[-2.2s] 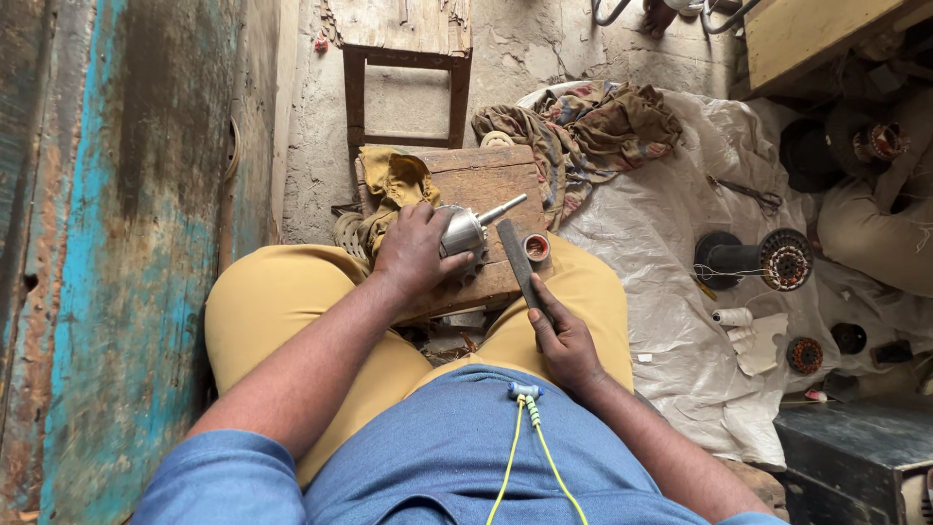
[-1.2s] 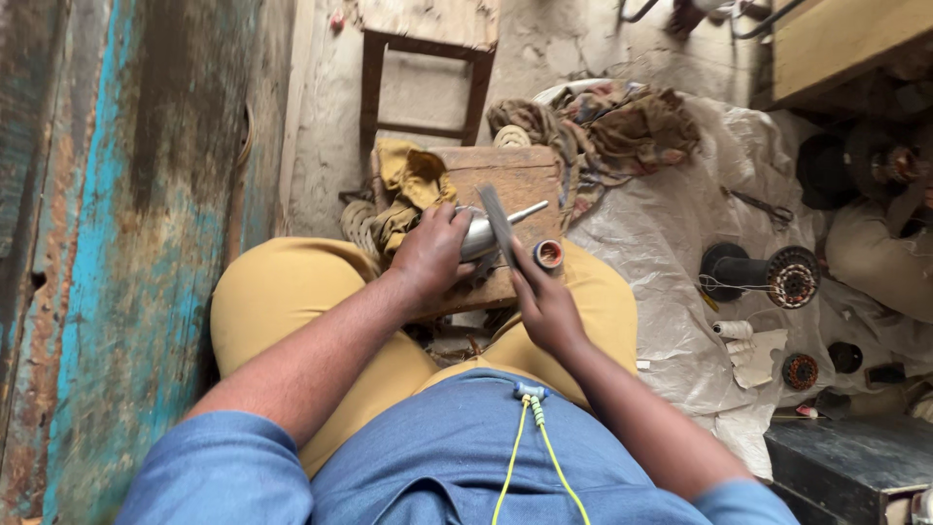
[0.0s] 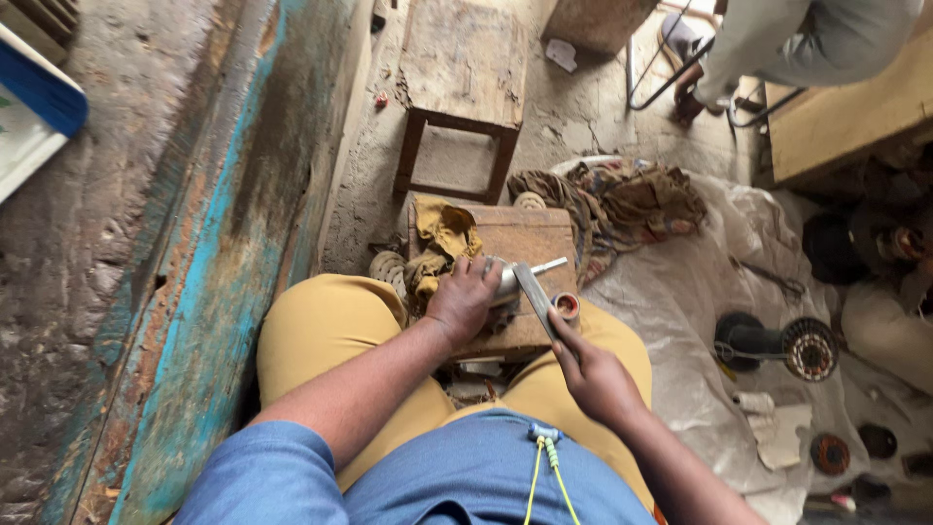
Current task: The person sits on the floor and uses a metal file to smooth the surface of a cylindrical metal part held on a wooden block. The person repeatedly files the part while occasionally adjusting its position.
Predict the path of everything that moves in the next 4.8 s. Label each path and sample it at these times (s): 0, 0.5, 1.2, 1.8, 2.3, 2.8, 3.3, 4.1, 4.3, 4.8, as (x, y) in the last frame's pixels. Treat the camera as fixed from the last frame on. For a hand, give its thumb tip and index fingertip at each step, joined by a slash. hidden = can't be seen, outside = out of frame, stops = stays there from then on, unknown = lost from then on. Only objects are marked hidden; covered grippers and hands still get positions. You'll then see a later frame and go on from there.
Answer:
flat grey metal file: (539, 306) (532, 293) (543, 311) (554, 322) (547, 317) (545, 315) (539, 296) (569, 352) (557, 323) (520, 241)
left hand: (479, 300)/(495, 261) (494, 304)/(494, 264) (494, 312)/(491, 265) (507, 314)/(492, 263) (515, 317)/(492, 261) (501, 316)/(498, 265) (498, 315)/(493, 266) (506, 314)/(491, 264) (507, 315)/(491, 262) (495, 307)/(496, 260)
right hand: (555, 350)/(550, 312) (548, 336)/(545, 301) (557, 354)/(556, 316) (566, 370)/(569, 333) (559, 362)/(561, 324) (556, 357)/(558, 319) (550, 342)/(551, 304) (581, 395)/(581, 357) (572, 374)/(573, 334) (527, 284)/(533, 250)

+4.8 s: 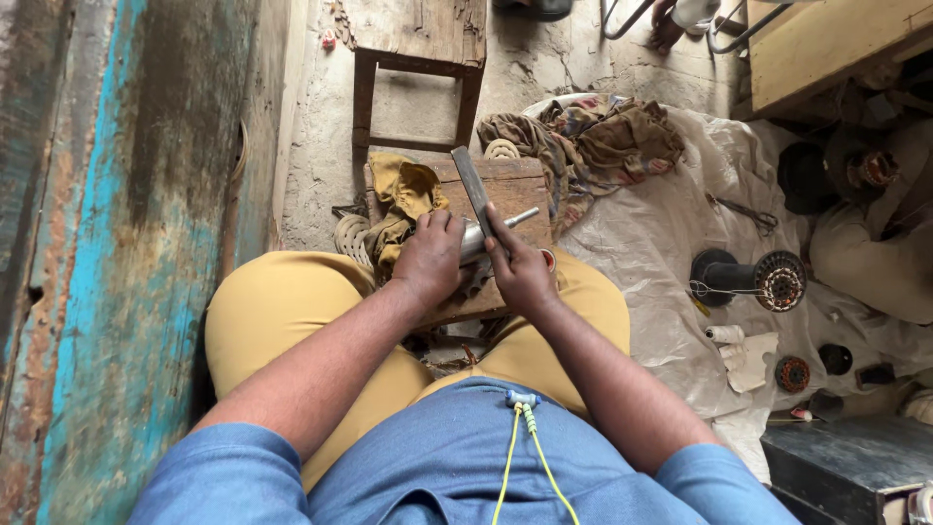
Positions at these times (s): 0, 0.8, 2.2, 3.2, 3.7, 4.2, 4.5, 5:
flat grey metal file: (477, 195) (488, 232) (486, 224) (516, 282) (550, 264) (518, 271) (513, 275) (478, 211)
left hand: (460, 267)/(457, 218) (468, 272)/(454, 223) (476, 267)/(453, 210) (479, 283)/(446, 219) (468, 283)/(457, 227) stops
right hand: (488, 242)/(492, 205) (499, 275)/(501, 234) (498, 272)/(498, 232) (534, 329)/(536, 290) (548, 309)/(561, 273) (529, 319)/(534, 279) (525, 323)/(531, 281) (492, 264)/(497, 219)

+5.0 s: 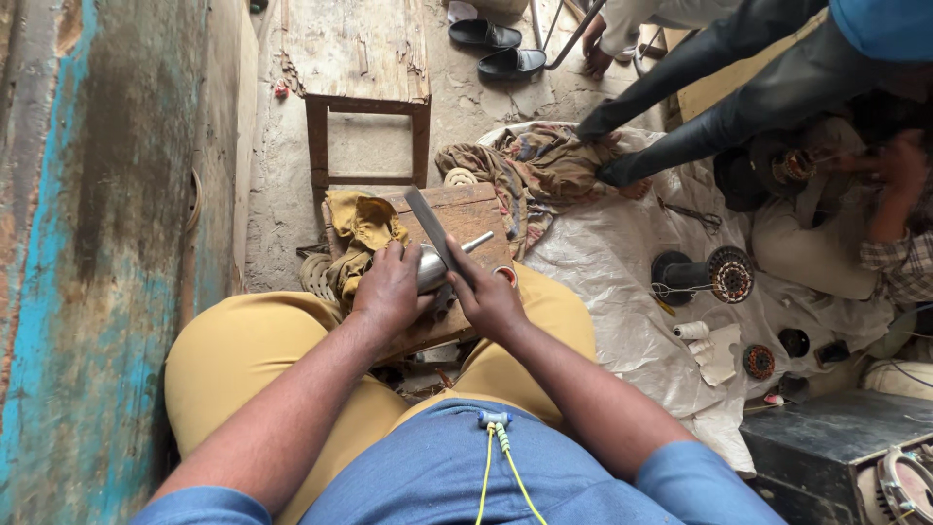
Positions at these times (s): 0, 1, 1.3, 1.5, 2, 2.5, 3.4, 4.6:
flat grey metal file: (434, 230) (461, 279) (423, 230) (448, 264) (470, 299) (436, 234) stops
right hand: (454, 280)/(453, 235) (479, 325)/(475, 283) (438, 269)/(435, 228) (466, 309)/(463, 267) (487, 341)/(486, 299) (449, 279)/(450, 236) stops

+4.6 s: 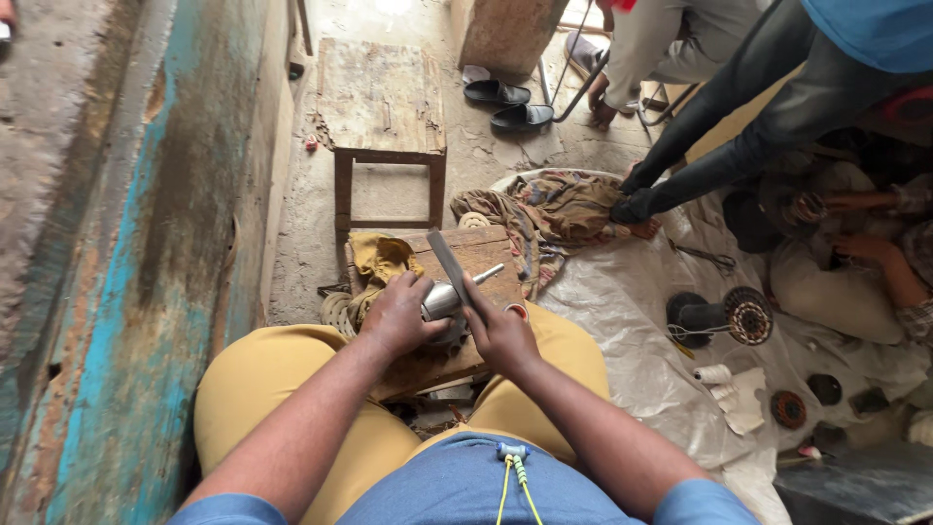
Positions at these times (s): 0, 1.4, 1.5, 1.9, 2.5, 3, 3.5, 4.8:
flat grey metal file: (453, 271) (471, 297) (456, 276) (483, 318) (509, 319) (500, 322) (500, 323) (450, 267)
right hand: (469, 316)/(469, 277) (484, 340)/(485, 298) (469, 317)/(468, 275) (497, 359)/(495, 317) (520, 361)/(525, 323) (517, 367)/(519, 329) (519, 367)/(519, 328) (465, 306)/(465, 268)

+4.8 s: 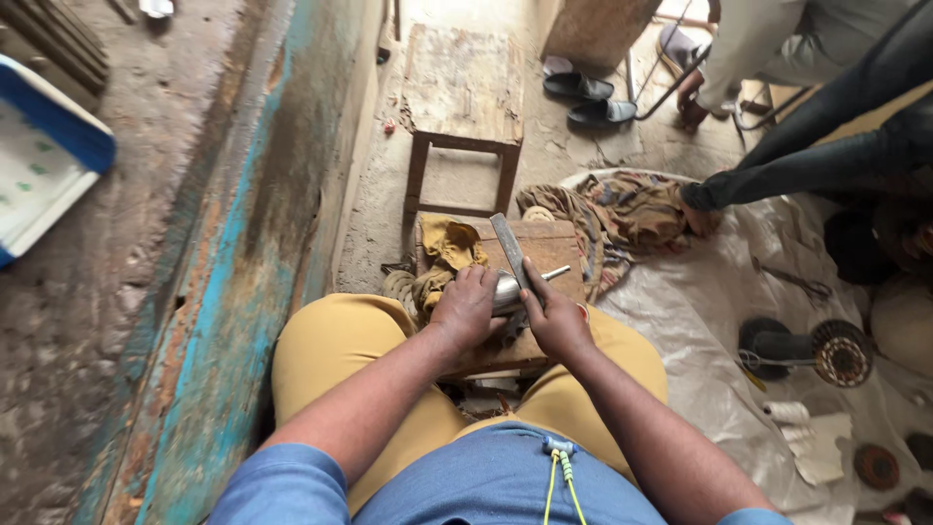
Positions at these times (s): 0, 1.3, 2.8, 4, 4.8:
silver cylindrical metal rotor with shaft: (506, 295) (513, 286) (527, 284) stops
flat grey metal file: (515, 258) (543, 301) (553, 280) stops
left hand: (503, 321)/(493, 274) (518, 313)/(499, 270) (525, 317)/(512, 269) stops
right hand: (525, 299)/(529, 261) (550, 340)/(554, 300) (561, 324)/(567, 284) stops

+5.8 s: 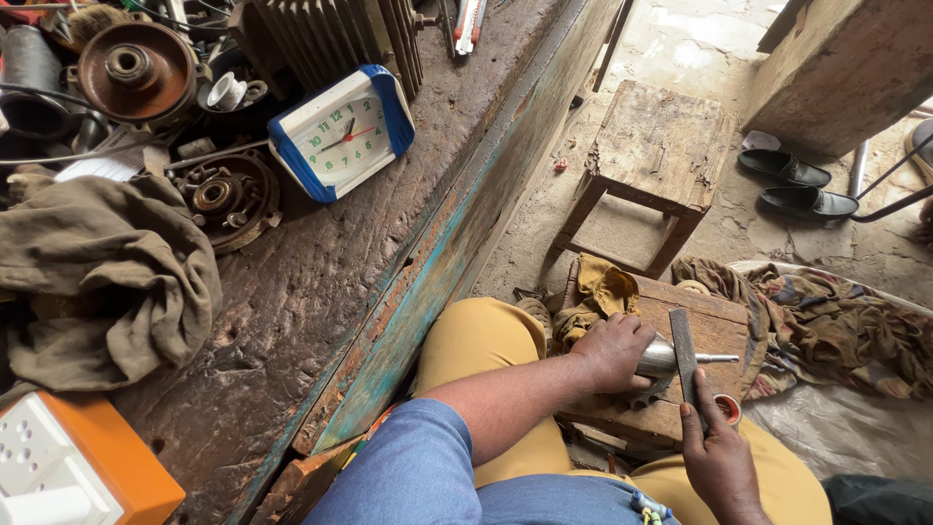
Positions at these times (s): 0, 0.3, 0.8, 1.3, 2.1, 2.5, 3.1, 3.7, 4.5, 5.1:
silver cylindrical metal rotor with shaft: (657, 356) (658, 355) (654, 354) (653, 364) (635, 369) (629, 362) (633, 359) (634, 359) (636, 360) (634, 352)
flat grey metal file: (687, 362) (686, 361) (683, 359) (685, 374) (664, 371) (662, 390) (693, 421) (665, 396) (701, 412) (649, 316)
left hand: (647, 388)/(646, 335) (647, 388)/(645, 334) (644, 386)/(642, 332) (645, 395)/(646, 345) (627, 397)/(627, 345) (623, 391)/(619, 345) (641, 393)/(629, 332) (628, 389)/(626, 336) (624, 387)/(627, 335) (616, 379)/(629, 328)
right hand: (682, 411)/(700, 372) (683, 410)/(699, 371) (680, 408)/(697, 369) (681, 415)/(695, 377) (666, 421)/(681, 380) (664, 439)/(677, 398) (695, 478)/(709, 441) (674, 451)/(682, 413) (700, 466)/(713, 430) (651, 357)/(661, 323)

